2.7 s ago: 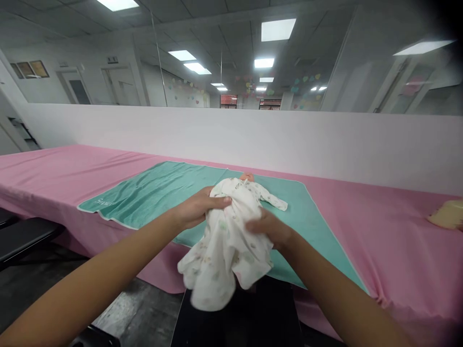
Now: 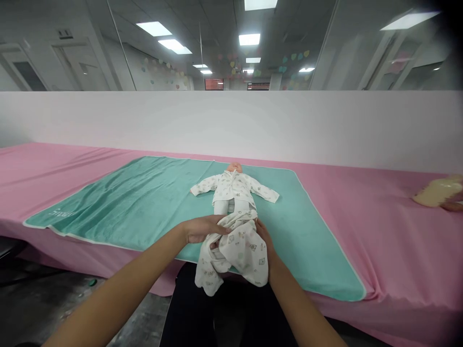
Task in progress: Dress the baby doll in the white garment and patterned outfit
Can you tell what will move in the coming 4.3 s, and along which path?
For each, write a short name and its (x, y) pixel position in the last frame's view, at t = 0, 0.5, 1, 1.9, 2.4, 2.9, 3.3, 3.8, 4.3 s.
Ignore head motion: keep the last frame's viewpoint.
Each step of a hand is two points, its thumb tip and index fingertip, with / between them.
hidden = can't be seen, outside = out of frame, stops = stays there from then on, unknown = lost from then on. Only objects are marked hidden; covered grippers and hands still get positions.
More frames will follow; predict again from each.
white patterned baby pants: (235, 251) (243, 241) (241, 237) (236, 232) (238, 227) (235, 219) (232, 217) (233, 219) (232, 222)
left hand: (233, 234)/(240, 231) (229, 205)/(236, 211) (243, 205)/(246, 202) (237, 198)/(238, 195) unknown

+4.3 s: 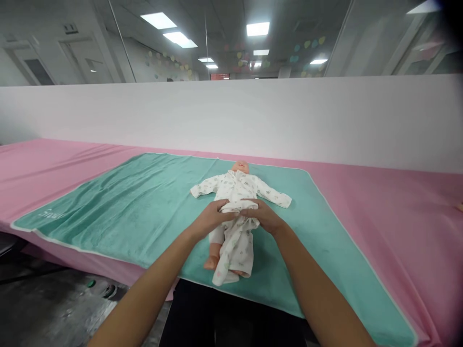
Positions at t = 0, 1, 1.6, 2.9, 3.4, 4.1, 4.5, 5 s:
white patterned baby pants: (237, 238) (227, 247) (224, 241) (208, 261) (216, 255) (211, 246) stops
baby doll: (237, 189) (237, 189) (237, 189) (237, 189) (236, 199) (229, 195) stops
left hand: (234, 216)/(234, 214) (228, 229)/(232, 226) (224, 221)/(228, 214) (191, 256)/(192, 248) (200, 242)/(202, 229) (216, 199)/(212, 195) (216, 188)/(215, 190) (208, 201)/(213, 203)
right hand: (242, 212)/(236, 208) (231, 213)/(223, 210) (229, 229)/(218, 215) (200, 251)/(213, 242) (212, 236)/(213, 238) (234, 201)/(237, 199) (255, 188)/(256, 196) (244, 211)/(245, 215)

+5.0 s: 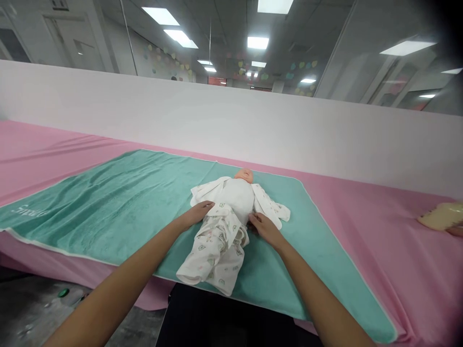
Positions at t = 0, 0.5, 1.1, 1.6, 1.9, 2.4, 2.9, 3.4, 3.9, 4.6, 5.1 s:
white patterned baby pants: (217, 248) (238, 255) (236, 258) (233, 265) (231, 261) (234, 256) (239, 251) (237, 247) (234, 244) stops
baby doll: (236, 200) (243, 199) (244, 195) stops
left hand: (217, 206)/(219, 208) (226, 206)/(230, 210) (237, 210)/(233, 221) (229, 236)/(235, 234) (232, 222)/(230, 220) (228, 209)/(228, 215) (228, 215)/(226, 214) (231, 208)/(226, 209) (230, 191)/(225, 193) (232, 191)/(231, 192) (228, 188)/(224, 194)
right hand: (251, 217)/(250, 221) (260, 216)/(260, 218) (257, 237)/(257, 231) (249, 229)/(250, 231) (241, 225)/(247, 232) (254, 225)/(258, 227) (276, 222)/(274, 225) (262, 214)/(263, 213) (250, 191)/(252, 193) (259, 204)/(259, 207) (255, 190)/(257, 194)

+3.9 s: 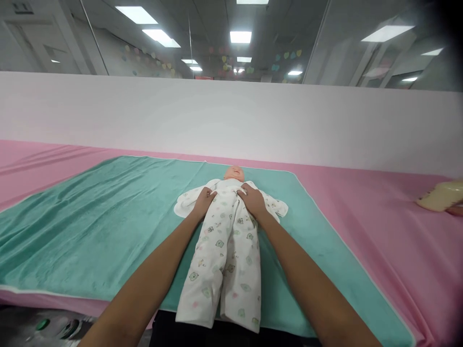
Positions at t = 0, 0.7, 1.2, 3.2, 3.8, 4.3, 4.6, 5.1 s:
white patterned baby pants: (224, 253) (224, 254) (227, 250) (232, 244) (232, 258) (229, 256) (228, 255) (229, 246)
right hand: (239, 191)/(241, 193) (249, 204)/(250, 207) (244, 189)/(248, 193) (254, 205)/(260, 208) (251, 205)/(252, 200) (248, 200)/(246, 197) (240, 195)/(240, 198) (245, 190)/(248, 197)

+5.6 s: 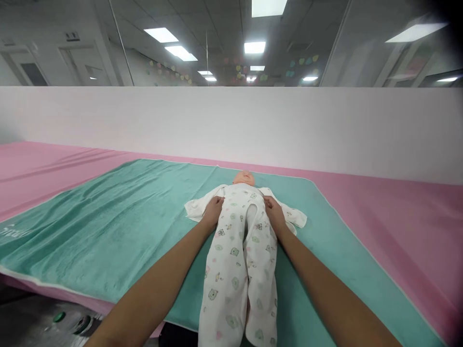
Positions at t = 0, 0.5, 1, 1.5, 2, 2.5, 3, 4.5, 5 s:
white patterned baby pants: (241, 260) (240, 257) (240, 256) (242, 261) (241, 276) (247, 276) (250, 286) (251, 253) (255, 259)
baby doll: (243, 195) (243, 195) (243, 195) (243, 195) (243, 195) (243, 195) (243, 195) (248, 194) (249, 202)
left hand: (225, 198)/(225, 203) (225, 198)/(225, 199) (221, 201)/(222, 197) outside/(221, 316) (202, 340)/(221, 317) outside/(250, 333) outside unknown
right hand: (262, 201)/(259, 200) (266, 197)/(262, 198) (270, 204)/(269, 200) outside/(222, 335) outside outside outside (257, 241)/(254, 228) (281, 237)/(277, 239)

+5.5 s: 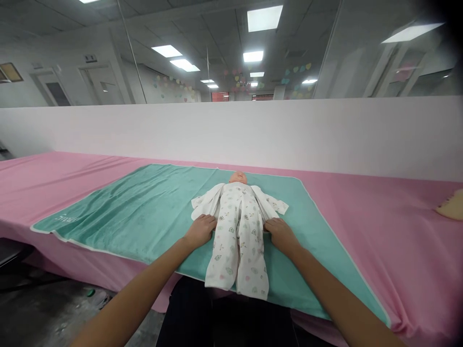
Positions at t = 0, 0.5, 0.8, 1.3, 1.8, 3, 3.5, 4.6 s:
white patterned baby shirt: (238, 202) (239, 204) (238, 205) (239, 203) (241, 206) (238, 207) (238, 207) (239, 213)
left hand: (211, 225)/(216, 228) (200, 208)/(200, 208) (205, 205)/(201, 209) (211, 188)/(211, 192) (250, 221)/(252, 220) (195, 199)/(196, 193) (187, 198)/(190, 191) (235, 178)/(234, 180)
right hand: (276, 228)/(269, 233) (281, 212)/(280, 216) (270, 209)/(274, 218) (275, 209)/(280, 218) (277, 212)/(274, 215) (273, 206)/(272, 205) (273, 198)/(274, 199) (242, 180)/(241, 183)

